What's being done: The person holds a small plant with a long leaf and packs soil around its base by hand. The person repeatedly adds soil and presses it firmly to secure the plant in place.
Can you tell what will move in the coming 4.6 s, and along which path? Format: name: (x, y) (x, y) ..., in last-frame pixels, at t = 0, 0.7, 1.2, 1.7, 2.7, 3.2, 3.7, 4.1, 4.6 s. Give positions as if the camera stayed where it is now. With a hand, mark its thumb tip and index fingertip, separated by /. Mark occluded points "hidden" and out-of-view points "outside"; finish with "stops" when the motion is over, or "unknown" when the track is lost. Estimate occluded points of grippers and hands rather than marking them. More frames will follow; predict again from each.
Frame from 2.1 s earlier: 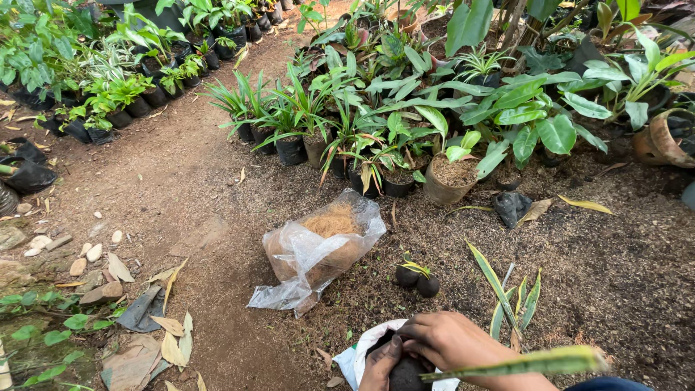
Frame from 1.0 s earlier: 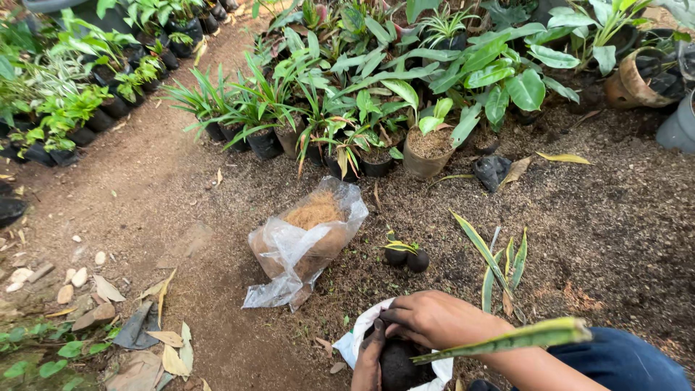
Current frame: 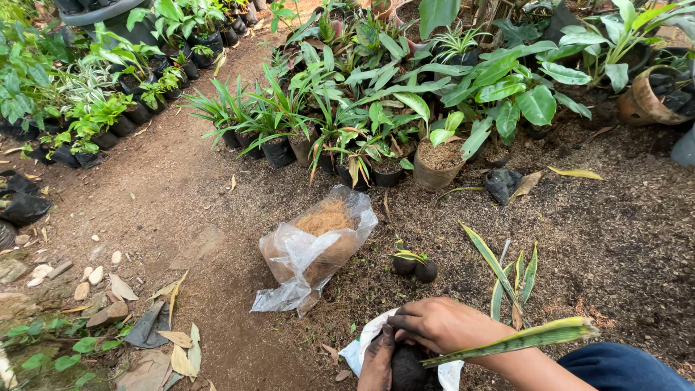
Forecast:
snake plant leaf with soil ball: (409, 367) (405, 365) (403, 366) (381, 341) (372, 332) (383, 335) stops
left hand: (386, 326)/(408, 335) (385, 326)/(407, 334) (384, 326)/(402, 325) (364, 328)/(376, 314) (378, 321)/(378, 309) (391, 328)/(396, 311) stops
right hand: (402, 342)/(397, 325) (406, 344)/(386, 320) (400, 338)/(392, 320) (407, 316)/(410, 302) (417, 324)/(413, 307) (417, 318)/(403, 299) (413, 322)/(394, 299) (411, 327)/(398, 306) (414, 325)/(409, 306)

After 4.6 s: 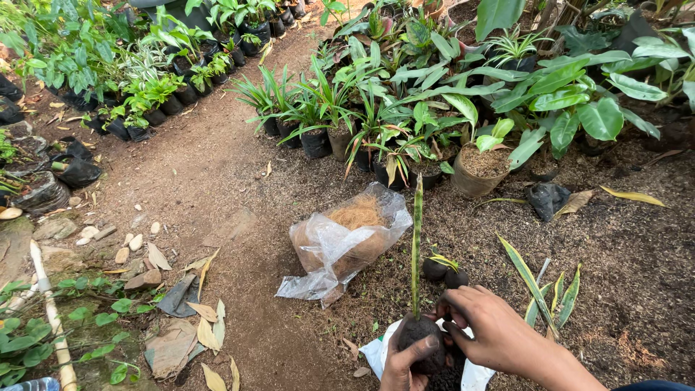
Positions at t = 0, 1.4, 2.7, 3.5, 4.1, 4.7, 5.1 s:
snake plant leaf with soil ball: (420, 342) (408, 340) (423, 355) (428, 366) (432, 369) (427, 365) (422, 354)
left hand: (431, 337)/(431, 315) (427, 336)/(416, 312) (447, 351)/(437, 338) (435, 351)/(435, 340) (417, 348)/(435, 342) (443, 357)/(434, 348) (449, 354)/(432, 319)
right hand: (456, 333)/(452, 312) (467, 340)/(451, 316) (434, 377)/(428, 356) outside/(415, 342) outside/(426, 365) outside/(411, 350) (447, 382)/(438, 361)

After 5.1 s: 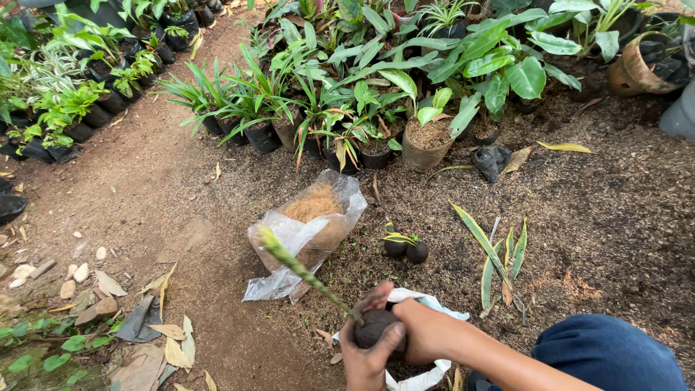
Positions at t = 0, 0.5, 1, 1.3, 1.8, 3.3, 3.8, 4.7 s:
snake plant leaf with soil ball: (378, 331) (381, 320) (368, 326) (365, 335) (351, 333) (363, 329) (360, 327) (362, 323)
left hand: (399, 327)/(382, 297) (390, 319)/(368, 293) (343, 301)/(358, 297) (365, 319)/(347, 301) (356, 323)/(340, 297) (363, 303)/(359, 297) (361, 300)/(358, 294) (355, 300)/(355, 291)
right hand: (405, 352)/(396, 334) (396, 344)/(389, 326) (394, 342)/(395, 324) (418, 357)/(409, 344) (382, 308)/(381, 308) (381, 332)/(378, 306) (377, 330)/(376, 304) (416, 317)/(372, 268)

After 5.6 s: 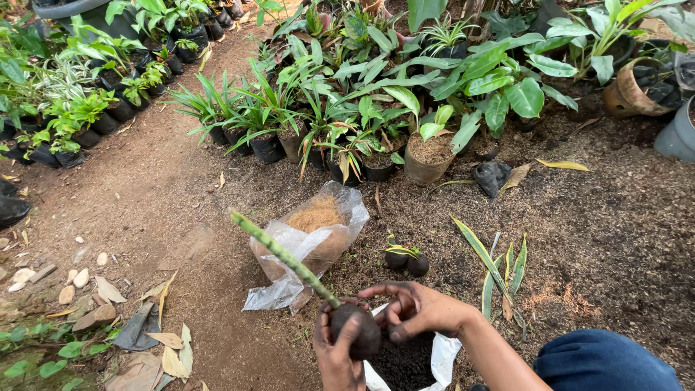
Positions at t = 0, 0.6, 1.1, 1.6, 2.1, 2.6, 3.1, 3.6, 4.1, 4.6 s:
snake plant leaf with soil ball: (355, 330) (360, 343) (368, 349) (360, 351) (351, 346) (380, 357) (374, 348) (384, 341) stops
left hand: (358, 319)/(343, 305) (364, 322)/(359, 316) (372, 325)/(368, 321) (366, 328)/(361, 320) (348, 328)/(345, 319) (376, 334)/(370, 325) (371, 319)/(371, 316) (390, 323)/(386, 310) (384, 317)/(386, 312) (379, 322)/(378, 314)
right hand: (392, 341)/(361, 293) (385, 307)/(382, 283) (383, 326)/(384, 318) (377, 313)/(377, 312) (379, 321)/(373, 311) (395, 324)/(372, 332) (402, 306)/(386, 313) (392, 303)/(381, 302) (391, 309)/(373, 308) (392, 309)/(377, 312)

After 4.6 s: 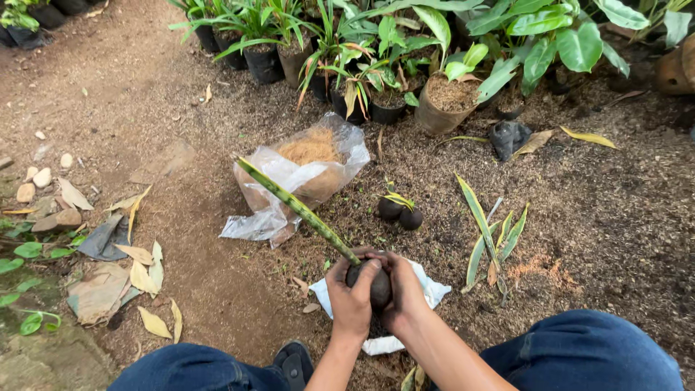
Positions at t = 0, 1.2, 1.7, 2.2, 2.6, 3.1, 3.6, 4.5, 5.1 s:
snake plant leaf with soil ball: (370, 285) (377, 285) (379, 285) (377, 280) (378, 268) (375, 279) stops
left hand: (375, 265)/(375, 256) (364, 266)/(374, 248) (367, 265)/(376, 257) (367, 261)/(368, 253) (367, 260)/(372, 226) (367, 260)/(382, 246) (366, 266)/(383, 251) (370, 263)/(381, 254) (365, 271)/(376, 252)
right hand: (388, 253)/(372, 254) (397, 243)/(382, 252) (399, 244)/(372, 249) (397, 239)/(373, 243) (394, 229)/(375, 233) (386, 238)/(374, 243) (395, 248)/(376, 250) (394, 247)/(376, 256) (394, 248)/(369, 249)

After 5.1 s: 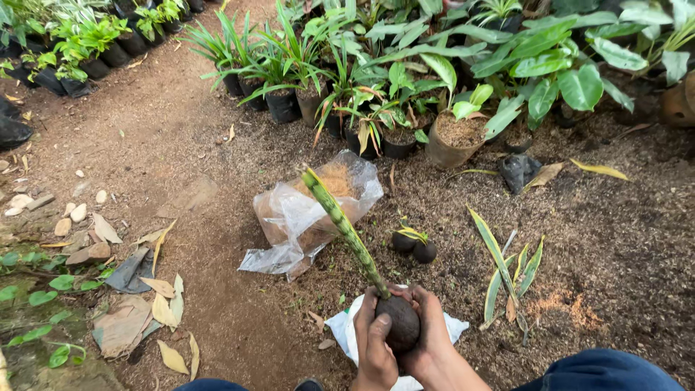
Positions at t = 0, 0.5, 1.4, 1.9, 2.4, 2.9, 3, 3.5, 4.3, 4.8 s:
snake plant leaf with soil ball: (397, 323) (396, 323) (394, 315) (393, 315) (389, 314) (392, 315) (397, 315) (397, 314) (385, 332) (398, 329)
left hand: (387, 315)/(397, 294) (394, 314)/(397, 293) (414, 310)/(399, 290) (416, 308)/(396, 293) (417, 311)/(400, 289) (418, 314)/(399, 290) (409, 308)/(402, 287) (399, 306)/(376, 260) (377, 304)/(384, 304) (420, 322)/(404, 298)
right hand: (415, 289)/(389, 289) (411, 287)/(388, 290) (413, 278)/(395, 286) (409, 283)/(395, 287) (410, 282)/(387, 286) (415, 282)/(396, 289) (416, 283)/(395, 290) (412, 279)/(396, 281) (417, 303)/(404, 279) (459, 274)/(420, 272)

